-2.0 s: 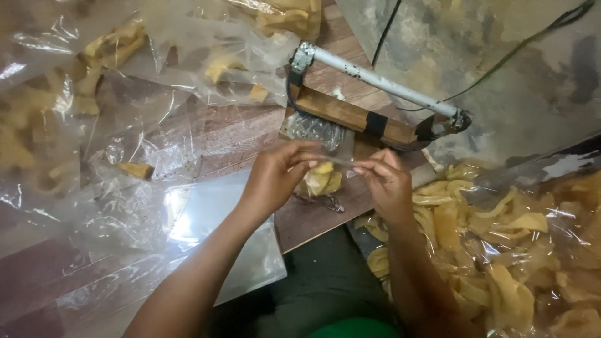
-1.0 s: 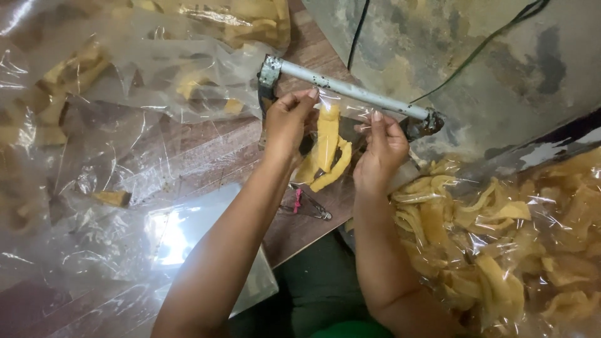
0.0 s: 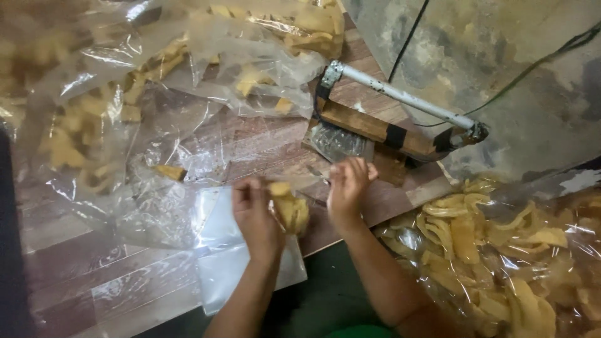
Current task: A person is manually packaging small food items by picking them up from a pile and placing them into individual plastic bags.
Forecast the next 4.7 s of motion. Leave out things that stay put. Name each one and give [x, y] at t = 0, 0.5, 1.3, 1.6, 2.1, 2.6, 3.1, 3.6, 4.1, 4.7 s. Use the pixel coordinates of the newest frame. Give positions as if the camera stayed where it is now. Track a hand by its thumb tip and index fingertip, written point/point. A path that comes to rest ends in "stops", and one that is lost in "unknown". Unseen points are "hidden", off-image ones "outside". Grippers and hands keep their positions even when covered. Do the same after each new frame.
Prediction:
small clear bag of yellow chips: [289, 207] [278, 217] [292, 233] [294, 232] [338, 219] [579, 228] hidden hidden hidden hidden
left hand: [259, 181]/[260, 183] [285, 213]/[249, 181] [307, 237]/[284, 213] [307, 233]/[288, 213] [335, 230]/[313, 191] [456, 280]/[453, 228] [408, 267]/[410, 227] [276, 234]/[266, 211] [263, 227]/[240, 205] [252, 205]/[249, 188]
right hand: [335, 164]/[334, 179] [292, 222]/[301, 187] [302, 239]/[311, 206] [304, 240]/[316, 203] [346, 237]/[352, 211] [578, 245]/[600, 245] [549, 241]/[577, 231] [296, 217]/[294, 199] [269, 190]/[272, 187] [262, 198]/[262, 199]

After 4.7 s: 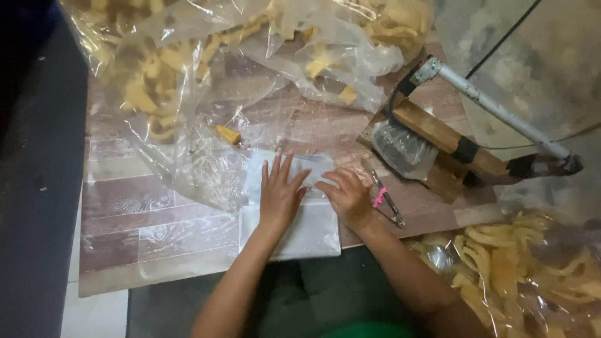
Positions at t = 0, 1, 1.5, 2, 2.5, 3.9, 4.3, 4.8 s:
small clear plastic bag: [293, 178] [315, 193] [305, 186] [308, 171] [295, 174] [286, 174] [300, 172] [309, 180]
metal tongs with pink band: [380, 195] [380, 195] [377, 199] [384, 178] [257, 106] [212, 117] [282, 126] [335, 155]
arch-shaped yellow chip: hidden hidden hidden hidden hidden [202, 111] [250, 127] [299, 147]
left hand: [306, 187]/[307, 170] [327, 211]/[318, 209] [301, 202]/[307, 189] [302, 183]/[308, 174] [305, 185]/[311, 178] [299, 184]/[303, 183] [301, 184]/[308, 176] [292, 162]/[299, 161]
right hand: [320, 183]/[319, 183] [324, 217]/[337, 215] [369, 216]/[384, 187] [378, 194]/[389, 166] [257, 120]/[251, 94] [224, 122]/[219, 114] [289, 134]/[284, 124] [334, 168]/[335, 146]

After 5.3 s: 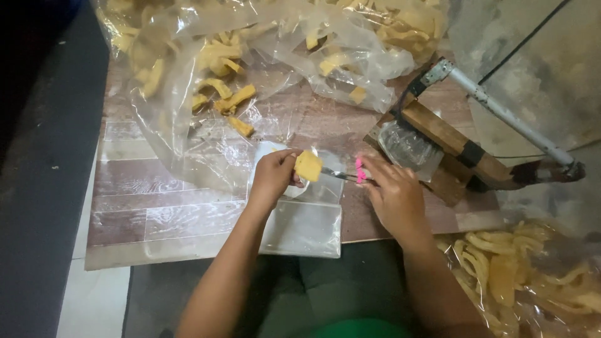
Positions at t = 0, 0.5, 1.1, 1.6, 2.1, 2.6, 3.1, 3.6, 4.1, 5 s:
small clear plastic bag: [308, 180] [312, 184] [306, 184] [299, 185] [269, 186] [261, 176] [274, 171] [290, 172] [292, 173] [288, 180]
metal tongs with pink band: [357, 172] [360, 178] [351, 176] [343, 182] [280, 136] [315, 140] [348, 179] [348, 166] [337, 170] [332, 174]
arch-shaped yellow chip: [308, 166] [316, 170] [307, 178] [296, 173] [267, 185] [259, 174] [267, 169] [286, 169] [283, 171] [275, 170]
small orange-yellow wedge chip: [240, 126] [240, 126] [240, 126] [240, 126] [240, 126] [262, 123] [302, 175] [306, 155] [284, 160] [294, 183]
left hand: [293, 155]/[298, 153] [292, 165]/[298, 160] [290, 171]/[295, 160] [283, 172]/[291, 161] [247, 178]/[256, 171] [234, 174]/[243, 159] [285, 187]/[285, 164] [272, 166]/[278, 150] [271, 156]/[279, 145] [296, 201]/[279, 160]
right hand: [362, 186]/[361, 159] [368, 195]/[363, 172] [362, 190]/[356, 168] [353, 198]/[346, 175] [290, 154]/[288, 135] [324, 154]/[319, 133] [370, 197]/[355, 177] [364, 184]/[353, 160] [350, 187]/[340, 163] [345, 185]/[337, 168]

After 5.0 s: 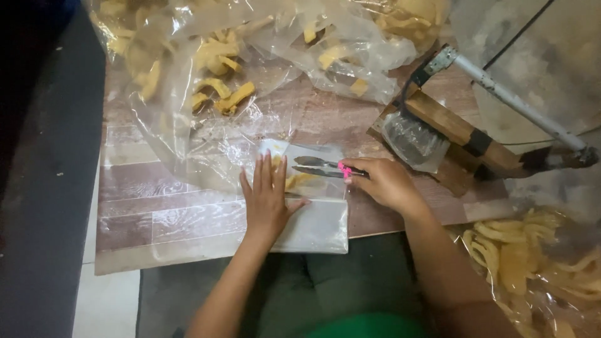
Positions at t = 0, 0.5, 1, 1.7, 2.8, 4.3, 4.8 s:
small clear plastic bag: [294, 177] [268, 159] [246, 162] [263, 190] [282, 190] [260, 183] [283, 197]
metal tongs with pink band: [338, 169] [343, 126] [259, 89] [336, 105] [337, 137] [282, 102] [352, 149]
arch-shaped yellow chip: [280, 166] [252, 158] [240, 173] [259, 211] [276, 203] [257, 210] [276, 215]
small orange-yellow wedge chip: [300, 179] [279, 155] [239, 151] [259, 191] hidden hidden hidden
long flat yellow chip: [238, 96] [238, 96] [238, 96] [281, 112] [290, 157] [265, 166] [288, 180]
curled pale yellow chip: [215, 85] [215, 85] [215, 85] [215, 85] [215, 85] [239, 92] [299, 156]
left hand: [302, 197]/[284, 156] [268, 174]/[239, 140] [241, 179]/[228, 154] [243, 192]/[256, 184] [274, 198]/[272, 175] [246, 199]/[248, 176] [277, 215]/[274, 183]
right hand: [352, 179]/[343, 162] [355, 145]/[352, 118] [275, 89]/[273, 87] [353, 103]/[346, 99] [349, 154]/[342, 130] [295, 116]/[289, 101] [364, 158]/[349, 138]

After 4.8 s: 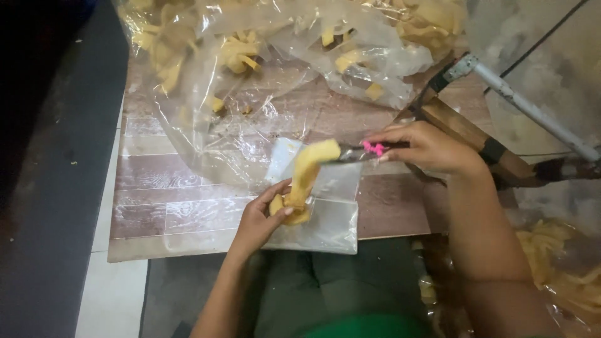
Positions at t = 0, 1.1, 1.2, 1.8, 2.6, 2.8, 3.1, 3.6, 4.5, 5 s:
small clear plastic bag: [297, 194] [284, 177] [289, 177] [306, 192] [317, 192] [318, 190] [318, 192] [332, 192] [371, 197] [407, 177]
metal tongs with pink band: [368, 149] [379, 157] [373, 157] [395, 145] [389, 181] [400, 171] [396, 166] [384, 181] [435, 181] [435, 181]
arch-shaped yellow chip: [289, 212] [281, 199] [285, 201] [293, 208] [299, 210] [297, 208] [299, 210] hidden hidden hidden
long flat yellow chip: [302, 178] [284, 163] [288, 164] [314, 179] [326, 180] [327, 180] [327, 179] [340, 187] [377, 195] [417, 175]
curled pale yellow chip: [320, 152] [344, 144] [349, 146] [357, 116] [336, 197] [327, 194] [319, 201] [331, 192] hidden hidden
left hand: [291, 212]/[288, 180] [279, 192]/[270, 169] [283, 194]/[273, 169] [305, 212]/[295, 182] [312, 216]/[305, 182] [312, 215]/[304, 181] [315, 216]/[305, 181] [328, 206]/[322, 178] [379, 195]/[366, 155] [394, 157]/[397, 161]
right hand: [380, 158]/[366, 139] [391, 174]/[385, 153] [380, 174]/[378, 151] [398, 164]/[396, 145] [403, 195]/[389, 171] [413, 192]/[400, 164] [404, 191]/[395, 164] [377, 186]/[395, 155] [390, 174]/[387, 176] [443, 161]/[435, 155]

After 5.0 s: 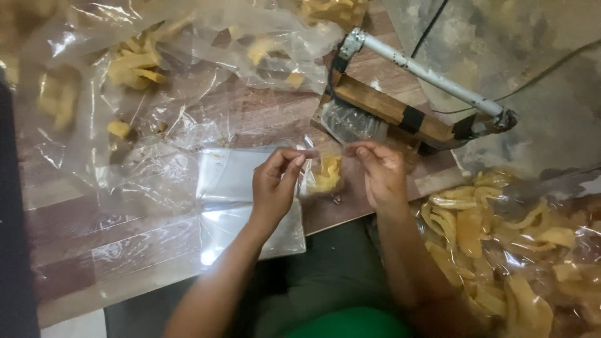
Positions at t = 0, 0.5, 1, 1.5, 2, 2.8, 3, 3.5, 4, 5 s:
small clear plastic bag: [324, 172] [351, 161] [373, 139] [382, 123] [383, 119] [318, 163] [328, 184] [333, 206] [461, 206] hidden
long flat yellow chip: [329, 170] [359, 159] [385, 133] [393, 115] [396, 109] hidden hidden hidden hidden hidden
left hand: [302, 156]/[306, 159] [340, 148]/[344, 134] [372, 97]/[371, 96] [383, 71]/[379, 74] [389, 65]/[383, 67] [290, 146]/[290, 144] [330, 191]/[306, 149] [357, 216]/[336, 186] [424, 233]/[402, 173] [401, 237]/[405, 206]
right hand: [358, 147]/[350, 141] [385, 150]/[383, 134] [428, 116]/[421, 118] [437, 104]/[431, 104] [441, 98]/[435, 100] [364, 164]/[377, 144] [327, 201]/[353, 171] [342, 218]/[349, 191] [448, 229]/[484, 213] [524, 232]/[523, 209]

